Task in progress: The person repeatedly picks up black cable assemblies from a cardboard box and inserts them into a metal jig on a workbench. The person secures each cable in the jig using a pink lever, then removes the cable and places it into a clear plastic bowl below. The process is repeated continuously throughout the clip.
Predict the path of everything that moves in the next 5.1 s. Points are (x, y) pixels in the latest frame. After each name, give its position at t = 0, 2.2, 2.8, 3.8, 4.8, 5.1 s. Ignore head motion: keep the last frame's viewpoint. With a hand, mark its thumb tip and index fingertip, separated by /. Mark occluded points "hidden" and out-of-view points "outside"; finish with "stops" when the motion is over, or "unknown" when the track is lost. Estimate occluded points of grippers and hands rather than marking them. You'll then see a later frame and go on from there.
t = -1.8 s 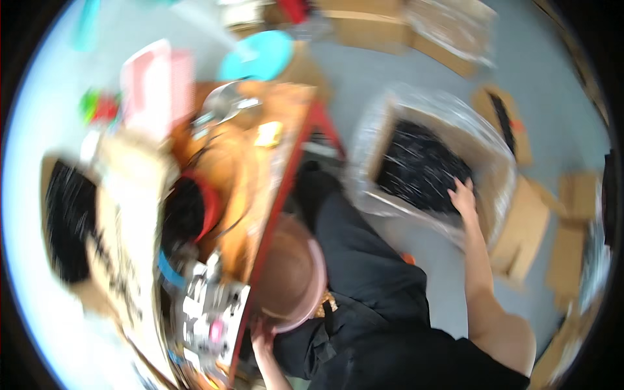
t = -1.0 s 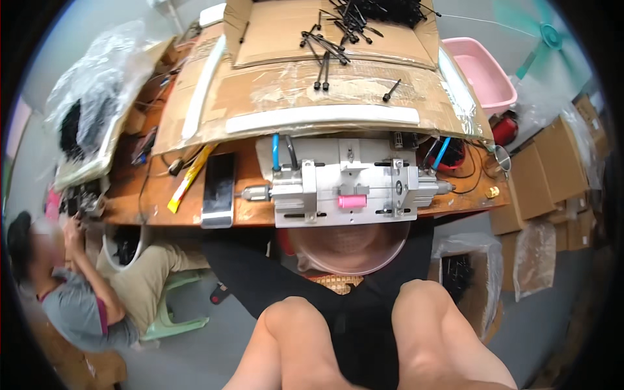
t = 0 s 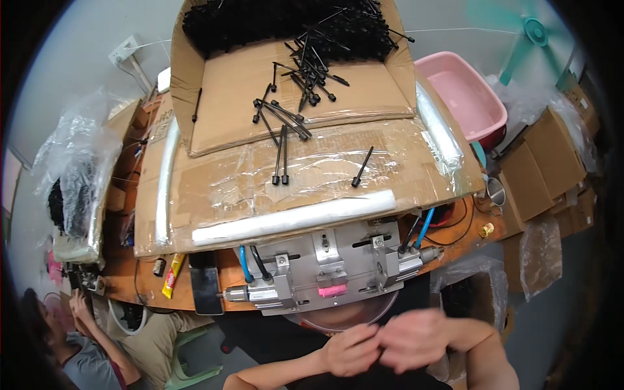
black plastic wand: hidden (342, 183) (341, 251) hidden hidden hidden
black plastic wand: hidden (351, 169) (382, 211) (353, 280) (329, 274) (329, 272)
left hand: (372, 357)/(381, 348) (339, 189)/(340, 165) (308, 252)/(314, 240) (328, 312)/(329, 298) (342, 314)/(336, 284) (340, 312)/(337, 282)
right hand: (389, 367)/(386, 353) (351, 168)/(347, 162) (385, 206)/(374, 193) (370, 258)/(365, 247) (408, 247)/(395, 241) (411, 249)/(397, 243)

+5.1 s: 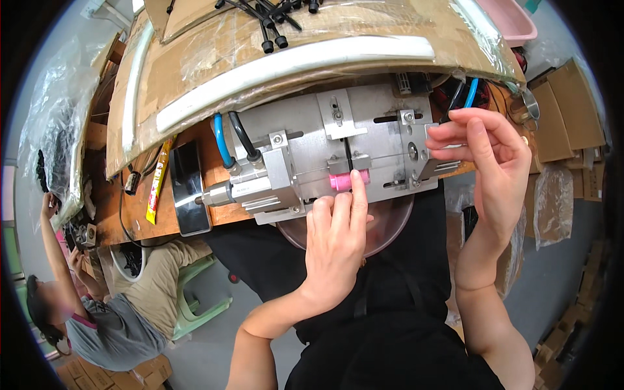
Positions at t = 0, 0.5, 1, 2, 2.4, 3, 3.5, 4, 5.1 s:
black plastic wand: (348, 157) (359, 207) hidden hidden hidden hidden hidden hidden hidden
black plastic wand: hidden hidden hidden (189, 65) (346, 160) (351, 173) hidden hidden hidden
black plastic wand: hidden hidden outside (492, 1) (545, 66) (393, 166) (353, 182) (351, 214) hidden
black plastic wand: hidden hidden hidden hidden hidden hidden hidden (257, 18) (348, 159)
black plastic wand: hidden hidden hidden hidden hidden hidden hidden outside (490, 87)
left hand: (362, 219)/(359, 172) (284, 79)/(283, 48) (239, 53)/(239, 44) (217, 136)/(203, 104) (348, 227)/(353, 179) (343, 235)/(344, 181) (302, 213)/(293, 156) (228, 38)/(230, 25) (347, 225)/(353, 175)
right hand: (469, 116)/(447, 111) (362, 10)/outside outside (512, 27)/(492, 10) (557, 110)/(548, 80) (390, 215)/(392, 182) (366, 224)/(360, 176) (369, 14)/outside (461, 157)/(474, 130)

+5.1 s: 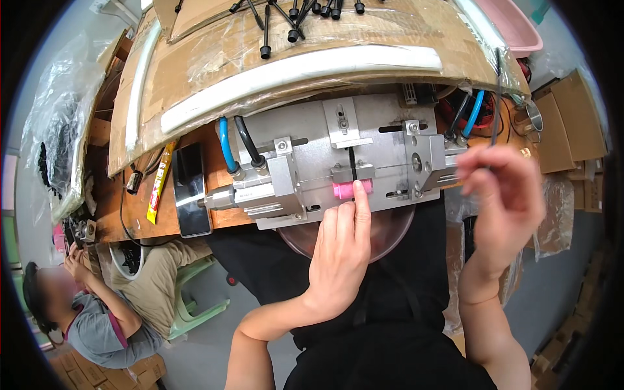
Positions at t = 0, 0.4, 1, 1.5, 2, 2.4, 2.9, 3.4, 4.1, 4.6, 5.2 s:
black plastic wand: (498, 99) (357, 186) (350, 238) hidden hidden hidden hidden hidden hidden hidden hidden
black plastic wand: (266, 31) (266, 31) (261, 19) (245, 41) (355, 164) (350, 165) hidden hidden hidden hidden hidden
black plastic wand: hidden hidden (293, 22) outside (455, 25) (432, 178) (356, 185) hidden hidden hidden hidden
black plastic wand: hidden hidden hidden hidden hidden hidden (296, 40) (355, 168) (355, 238) hidden hidden
black plastic wand: hidden hidden hidden hidden hidden hidden hidden hidden (333, 20) (265, 69) (347, 168)
black plastic wand: hidden hidden hidden hidden hidden hidden hidden hidden (345, 10) (401, 33) (488, 97)
left hand: (349, 231)/(357, 182) (329, 245)/(325, 194) (259, 56)/(261, 44) (232, 92)/(235, 65) (348, 229)/(356, 183) (341, 219)/(353, 164) (290, 57)/(294, 31) (350, 235)/(359, 185) (332, 29)/(340, 10) (272, 171)/(277, 108) (349, 231)/(357, 181)
right hand: (467, 169)/(481, 141) (363, 228)/(357, 187) (311, 16)/(291, 8) outside (459, 7)/outside (408, 211)/(423, 169) (357, 229)/(353, 185) (427, 195)/(437, 153) (359, 20)/(349, 4) outside (458, 175)/(469, 138)

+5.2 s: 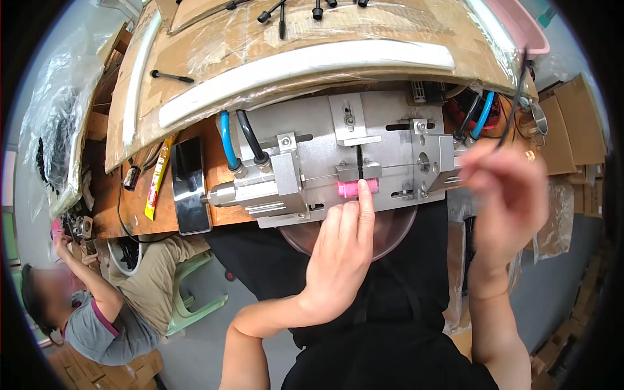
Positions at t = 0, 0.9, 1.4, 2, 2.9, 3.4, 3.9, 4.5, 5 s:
black plastic wand: (515, 99) (377, 182) hidden hidden hidden hidden hidden hidden hidden
black plastic wand: hidden (276, 43) (373, 162) (357, 238) hidden hidden hidden hidden hidden
black plastic wand: hidden hidden (500, 8) (366, 182) hidden hidden hidden hidden hidden
black plastic wand: hidden hidden hidden hidden (366, 165) (362, 233) hidden hidden hidden
black plastic wand: (172, 76) (172, 76) (172, 76) (172, 76) (172, 76) (178, 72) (250, 40) (302, 39) (371, 159)
left hand: (357, 229)/(370, 178) (269, 118)/(283, 34) (358, 231)/(373, 182) outside (355, 239)/(369, 183) (161, 81)/(173, 67) (211, 74)/(217, 63) (301, 164)/(311, 81) (362, 224)/(374, 179)
right hand: (479, 177)/(493, 140) outside (481, 14)/outside (370, 229)/(366, 188) (409, 224)/(426, 179) outside outside unknown

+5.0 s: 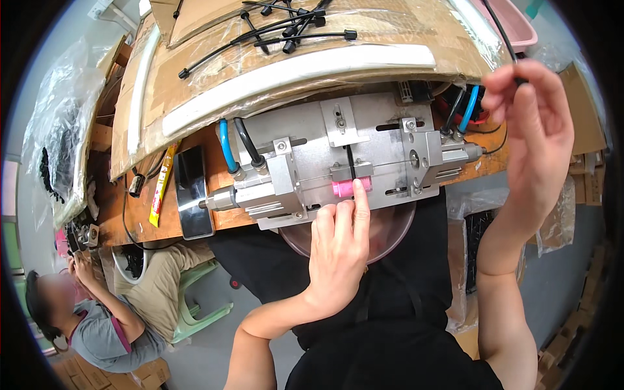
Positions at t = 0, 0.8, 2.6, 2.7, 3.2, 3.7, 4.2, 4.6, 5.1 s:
black plastic wand: (503, 37) (354, 186) hidden hidden hidden hidden hidden hidden hidden
black plastic wand: (329, 35) (329, 35) hidden hidden (308, 206) (352, 164) hidden hidden hidden
black plastic wand: hidden hidden hidden hidden (312, 41) (476, 37) (354, 182) (354, 209) hidden
left hand: (351, 226)/(357, 182) (183, 87)/(189, 80) (359, 27)/(339, 14) (380, 42)/(358, 31) (305, 216)/(298, 157) (354, 225)/(358, 176) (341, 245)/(334, 191) (297, 127)/(298, 68) (258, 117)/(252, 92)
right hand: (516, 96)/(499, 56) (359, 225)/(352, 181) (361, 230)/(358, 184) (378, 212)/(378, 170) (334, 36)/(326, 25) (480, 73)/(478, 43) (362, 226)/(359, 189) (377, 211)/(367, 167) (299, 11)/(302, 7)

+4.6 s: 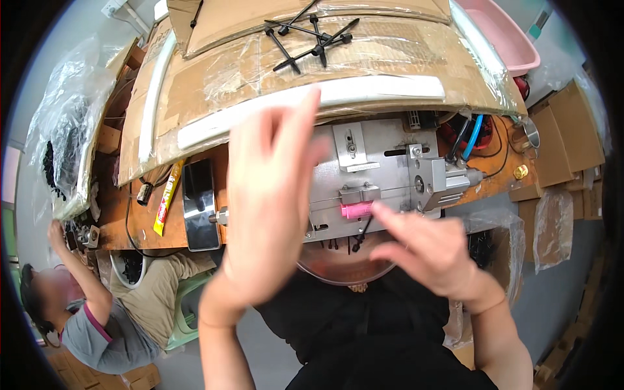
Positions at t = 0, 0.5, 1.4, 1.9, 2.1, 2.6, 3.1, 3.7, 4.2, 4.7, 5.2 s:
black plastic wand: hidden (277, 86) (366, 204) hidden hidden hidden hidden hidden hidden hidden hidden
black plastic wand: hidden (311, 25) (391, 205) (357, 204) (367, 213) hidden hidden hidden hidden hidden hidden
black plastic wand: (283, 51) (283, 51) (283, 51) (273, 72) (297, 76) (361, 188) hidden hidden hidden hidden hidden
black plastic wand: hidden hidden (327, 43) (327, 43) (327, 43) (456, 37) (366, 214) hidden hidden hidden hidden
black plastic wand: hidden hidden hidden (301, 38) (301, 38) (301, 38) (323, 112) (344, 195) (355, 212) hidden hidden
black plastic wand: hidden hidden (329, 48) (329, 48) (329, 48) (329, 48) (329, 48) (329, 48) (329, 48) (255, 68) (357, 187)
black plastic wand: hidden hidden hidden hidden hidden hidden hidden hidden hidden outside (457, 54)
left hand: (311, 150)/(317, 91) (273, 138)/(269, 112) (300, 168)/(321, 127) (229, 96)/(242, 86) (262, 162)/(280, 119) (359, 245)/(365, 205) (285, 50)/(290, 27) (345, 257)/(351, 209) (312, 206)/(337, 158) (232, 103)/(238, 90) (361, 244)/(362, 205)
right hand: (384, 234)/(378, 193) (316, 29)/(318, 25) (382, 247)/(389, 212) (366, 236)/(360, 204) (375, 56)/(362, 38) (447, 21)/(438, 9) (372, 250)/(373, 214) (391, 239)/(405, 190) (423, 154)/(423, 114) outside (496, 93)/(475, 67)

